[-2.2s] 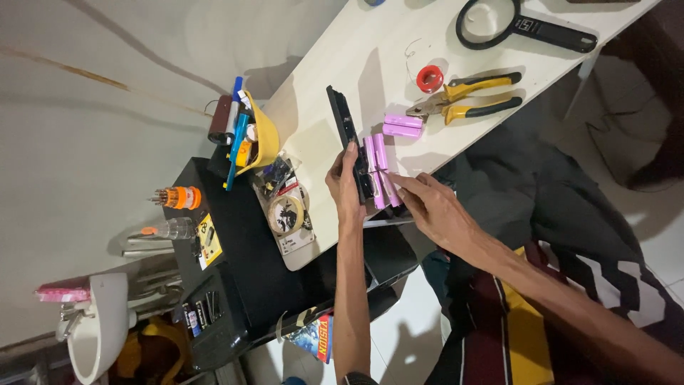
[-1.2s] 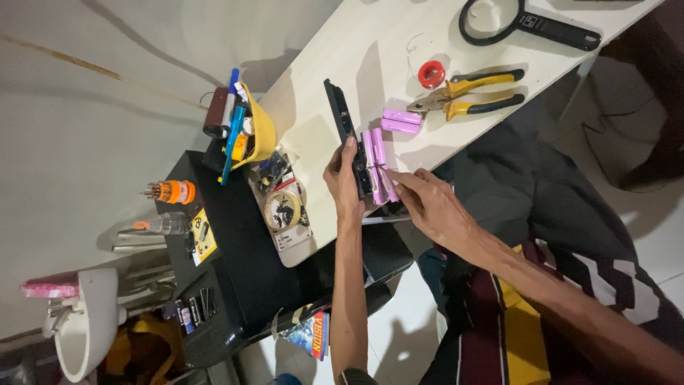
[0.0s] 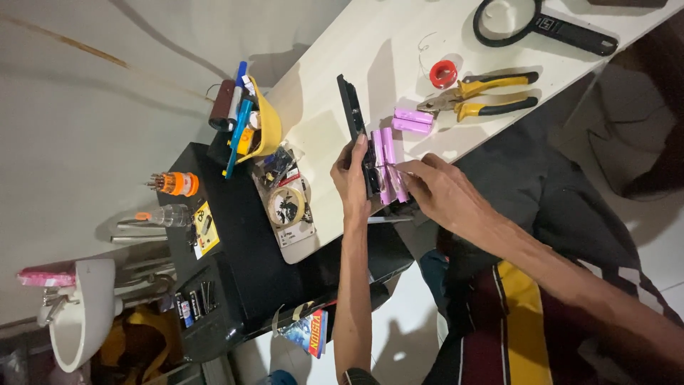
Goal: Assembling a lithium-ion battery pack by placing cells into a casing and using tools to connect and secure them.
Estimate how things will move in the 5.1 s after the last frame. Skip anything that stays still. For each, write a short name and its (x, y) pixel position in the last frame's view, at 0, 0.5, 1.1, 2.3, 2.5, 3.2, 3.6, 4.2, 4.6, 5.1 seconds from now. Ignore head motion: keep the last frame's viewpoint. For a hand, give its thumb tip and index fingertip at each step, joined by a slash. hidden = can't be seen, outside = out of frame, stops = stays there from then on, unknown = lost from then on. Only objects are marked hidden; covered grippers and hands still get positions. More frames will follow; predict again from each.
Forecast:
small screwdriver with amber handle: (406, 171) hidden hidden (399, 163) (399, 163) (395, 164) hidden hidden hidden (389, 157)
right hand: (412, 179)/(398, 170) (408, 171)/(396, 167) (415, 170)/(385, 165) (405, 166)/(399, 163) (406, 165)/(398, 162) (405, 166)/(397, 163) (410, 166)/(387, 164) (410, 166)/(393, 166) (403, 162)/(397, 164) (398, 160)/(387, 153)

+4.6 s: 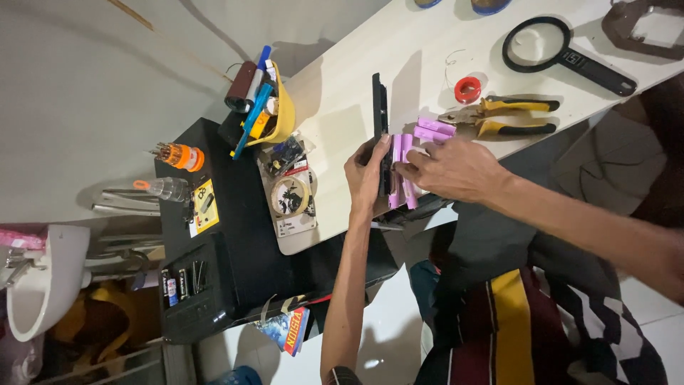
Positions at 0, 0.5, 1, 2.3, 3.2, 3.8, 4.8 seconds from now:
small screwdriver with amber handle: hidden (411, 159) (425, 155) (414, 152) stops
right hand: (422, 167)/(416, 168) (420, 163)/(409, 155) (405, 166)/(418, 166) (393, 162)/(413, 166) (391, 162)/(409, 161) (389, 160)/(403, 160) (398, 164)/(404, 161)

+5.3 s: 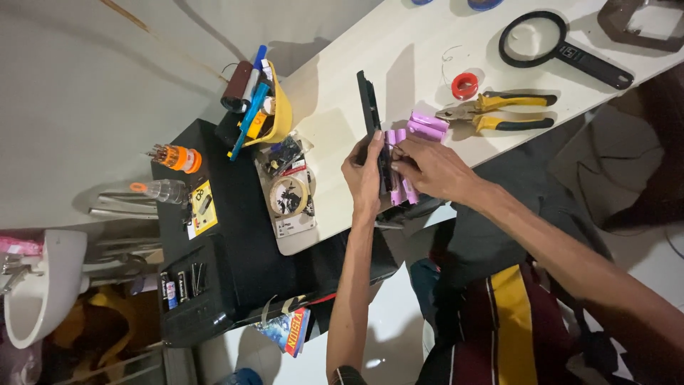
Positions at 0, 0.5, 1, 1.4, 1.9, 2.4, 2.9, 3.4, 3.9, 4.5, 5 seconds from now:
small screwdriver with amber handle: (402, 156) (399, 159) (405, 158) (397, 166) (458, 165) (495, 109) (472, 106) (471, 115) (481, 131) (433, 172) (429, 165)
right hand: (398, 167)/(404, 164) (395, 172)/(403, 165) (392, 172)/(406, 165) (396, 170)/(400, 172) (428, 164)/(433, 155) (473, 108)/(480, 108) (460, 116)/(463, 100) (477, 121)/(467, 112) (471, 133)/(464, 127) (422, 171)/(412, 167) (418, 165)/(410, 163)

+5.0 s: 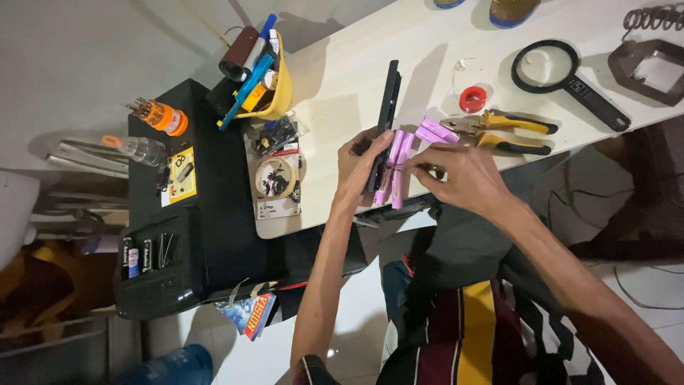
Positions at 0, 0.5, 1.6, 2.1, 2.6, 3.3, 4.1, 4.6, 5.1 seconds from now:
small screwdriver with amber handle: (430, 171) (432, 170) (414, 189) (411, 184) (412, 183) (406, 178) (410, 180) (418, 184) (479, 140)
right hand: (418, 169)/(412, 166) (415, 171)/(410, 168) (417, 196)/(408, 186) (418, 195)/(409, 188) (421, 188)/(410, 178) (416, 196)/(410, 190) (419, 191)/(411, 184) (420, 185)/(409, 176) (483, 149)/(475, 134)

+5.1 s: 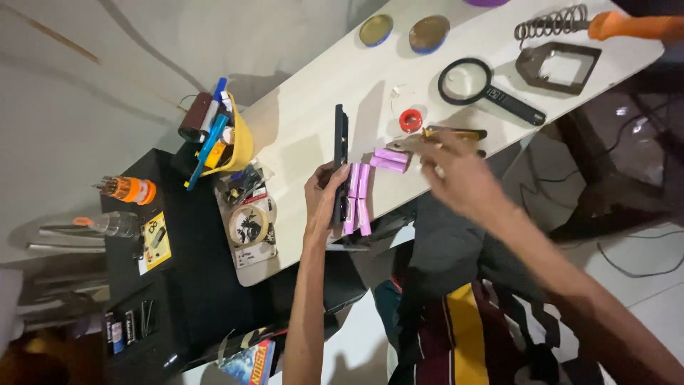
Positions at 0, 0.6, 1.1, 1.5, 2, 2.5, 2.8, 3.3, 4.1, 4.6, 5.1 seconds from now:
small screwdriver with amber handle: (419, 156) (447, 117) (460, 121) stops
orange soldering iron: (620, 26) (620, 26) (620, 26) (649, 23) outside (436, 215) (412, 216) (409, 218) (408, 216) (409, 209) (405, 215)
right hand: (422, 164)/(412, 153) (459, 118)/(449, 114) (590, 52)/(603, 34) (654, 15)/(640, 16) outside/(680, 113) (419, 218)/(422, 206) (388, 212)/(398, 204) (390, 218)/(394, 207) (389, 218)/(393, 209) (396, 209)/(399, 200) (383, 215)/(392, 203)

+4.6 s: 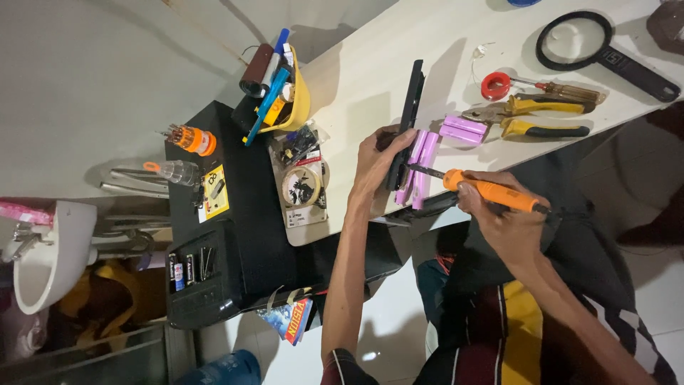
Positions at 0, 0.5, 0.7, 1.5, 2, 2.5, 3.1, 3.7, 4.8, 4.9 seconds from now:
orange soldering iron: (478, 187) (473, 193) (473, 193) (473, 194) (472, 195) stops
right hand: (468, 185)/(472, 176) (452, 191)/(464, 178) (455, 190)/(467, 178) (448, 188)/(464, 180) (448, 192)/(464, 181) (449, 196)/(464, 184) (450, 188)/(466, 180) (453, 191)/(464, 180) (453, 197)/(460, 186) (454, 198)/(459, 186)

